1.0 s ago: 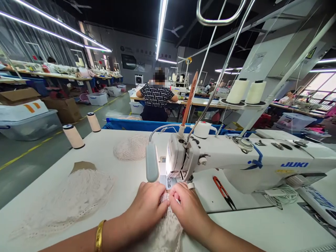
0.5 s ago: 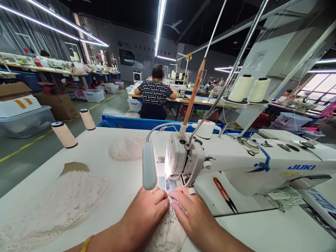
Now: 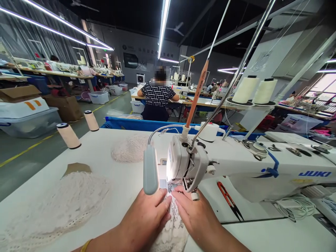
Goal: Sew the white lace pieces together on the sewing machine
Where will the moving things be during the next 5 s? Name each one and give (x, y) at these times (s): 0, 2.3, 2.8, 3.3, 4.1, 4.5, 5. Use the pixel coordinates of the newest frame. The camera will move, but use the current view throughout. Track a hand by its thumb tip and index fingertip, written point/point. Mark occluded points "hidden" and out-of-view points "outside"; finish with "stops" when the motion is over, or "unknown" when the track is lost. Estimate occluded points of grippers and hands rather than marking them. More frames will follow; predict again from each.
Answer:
white lace piece: (172, 223) (172, 198) (171, 203) (173, 196) (170, 193) (172, 195) (172, 190)
left hand: (164, 207)/(171, 204) (172, 205)/(163, 211) (171, 225)/(168, 238) (174, 212)/(168, 220) (171, 200)/(169, 209) (166, 218)/(168, 231) (164, 208)/(170, 214)
right hand: (180, 199)/(170, 200) (181, 193)/(177, 204) (173, 239)/(182, 236) (173, 225)/(181, 221) (181, 196)/(175, 201) (183, 221)/(173, 222) (184, 211)/(171, 208)

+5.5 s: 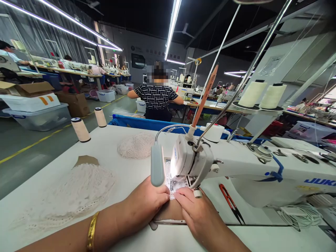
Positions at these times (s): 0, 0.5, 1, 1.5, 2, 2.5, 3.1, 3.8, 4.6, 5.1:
white lace piece: (174, 184) (172, 181) (164, 213) (172, 212) (176, 209) (174, 199) (173, 193) (170, 185) (145, 219) (155, 230)
left hand: (167, 196)/(169, 203) (166, 189)/(169, 197) (163, 195)/(161, 205) (165, 207)/(163, 218) (167, 208)/(164, 218) (166, 214)/(168, 225) (164, 211)/(167, 219) (167, 190)/(169, 195) (154, 194)/(156, 193) (160, 201)/(157, 203)
right hand: (187, 206)/(172, 199) (186, 200)/(171, 188) (183, 212)/(172, 214) (186, 211)/(181, 219) (190, 206)/(186, 214) (187, 212)/(178, 215) (186, 211)/(176, 215) (190, 200)/(173, 188) (159, 229)/(147, 214) (169, 213)/(174, 223)

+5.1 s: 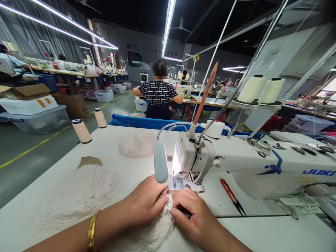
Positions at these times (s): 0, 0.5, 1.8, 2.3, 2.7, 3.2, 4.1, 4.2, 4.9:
white lace piece: (160, 224) (167, 219) (170, 221) (170, 220) (168, 209) (169, 205) (173, 189) (173, 187) (170, 188)
left hand: (164, 197)/(161, 199) (173, 200)/(166, 208) (173, 194)/(166, 201) (170, 193)/(170, 204) (173, 193)/(175, 199) (169, 191)/(175, 194) (167, 205)/(171, 204) (165, 193)/(168, 199) (172, 190)/(170, 197)
right hand: (174, 208)/(179, 217) (180, 199)/(176, 197) (180, 194)/(181, 203) (180, 193)/(176, 199) (186, 194)/(177, 197) (185, 192)/(176, 194) (182, 193)/(178, 201) (182, 189)/(178, 197) (180, 188)/(180, 199)

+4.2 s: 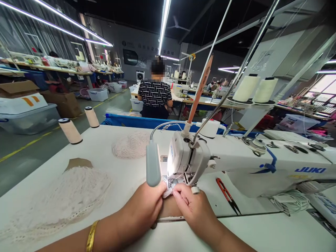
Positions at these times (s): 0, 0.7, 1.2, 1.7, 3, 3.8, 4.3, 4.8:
white lace piece: (167, 189) (165, 190) (166, 193) (166, 190) (164, 179) (180, 194) (176, 191) (175, 189)
left hand: (160, 196)/(162, 201) (167, 192)/(165, 199) (164, 204)/(168, 215) (166, 200)/(169, 210) unknown
right hand: (177, 191)/(173, 199) (175, 190)/(175, 201) (180, 203)/(177, 216) (182, 200)/(172, 205) (178, 201)/(166, 197) (193, 197)/(189, 205) (183, 210)/(175, 213) (185, 206)/(172, 206)

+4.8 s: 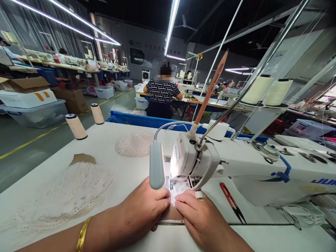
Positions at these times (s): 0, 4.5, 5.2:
left hand: (164, 204)/(170, 209) (178, 212)/(166, 215) (166, 205)/(166, 212)
right hand: (186, 209)/(174, 208) (174, 210)/(175, 206) (176, 216)/(179, 216)

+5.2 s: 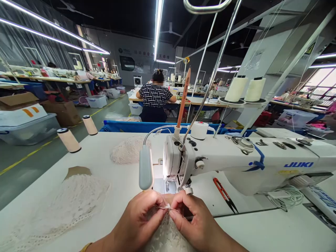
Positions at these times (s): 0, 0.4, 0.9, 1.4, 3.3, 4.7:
white lace piece: (167, 231) (168, 233) (168, 236) (166, 233) outside (168, 216)
left hand: (162, 206)/(162, 213) (160, 211)/(162, 217) (161, 211)/(164, 218) (169, 213)/(173, 211) (175, 247)/(168, 251) (164, 208)/(167, 204)
right hand: (171, 215)/(174, 215) (171, 216)/(170, 212) (171, 214)/(171, 215) (175, 211)/(175, 215) (179, 237)/(180, 249) (178, 194)/(168, 190)

